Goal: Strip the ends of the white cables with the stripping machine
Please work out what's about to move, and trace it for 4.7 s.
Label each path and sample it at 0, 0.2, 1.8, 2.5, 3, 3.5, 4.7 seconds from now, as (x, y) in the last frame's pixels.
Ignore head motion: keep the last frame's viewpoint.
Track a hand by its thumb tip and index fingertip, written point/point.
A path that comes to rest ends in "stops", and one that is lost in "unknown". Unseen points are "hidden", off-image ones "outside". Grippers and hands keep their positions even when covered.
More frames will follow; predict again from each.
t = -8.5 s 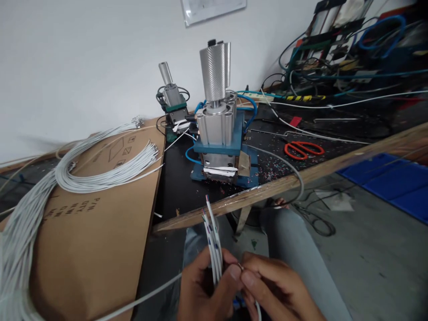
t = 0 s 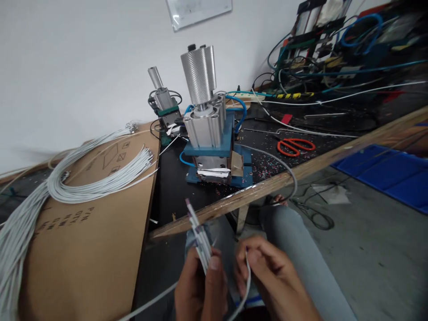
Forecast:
bundle of white cables: hidden (217, 252) hidden (188, 243) (144, 223) (104, 206) (92, 196)
single white cable: (248, 276) (250, 291) hidden (226, 275) (212, 214) (207, 203) (208, 197)
right hand: (245, 245)/(239, 265) (239, 262)/(244, 293) unknown

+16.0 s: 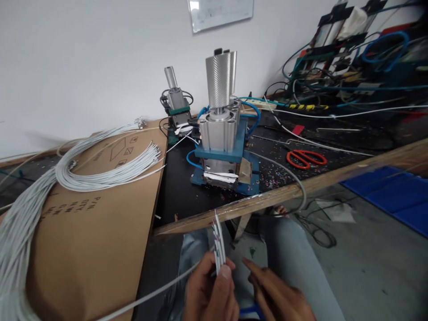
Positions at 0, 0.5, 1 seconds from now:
bundle of white cables: (219, 248) (219, 260) (218, 274)
right hand: (255, 281)/(243, 263) (264, 267)/(256, 290) (241, 303)/outside

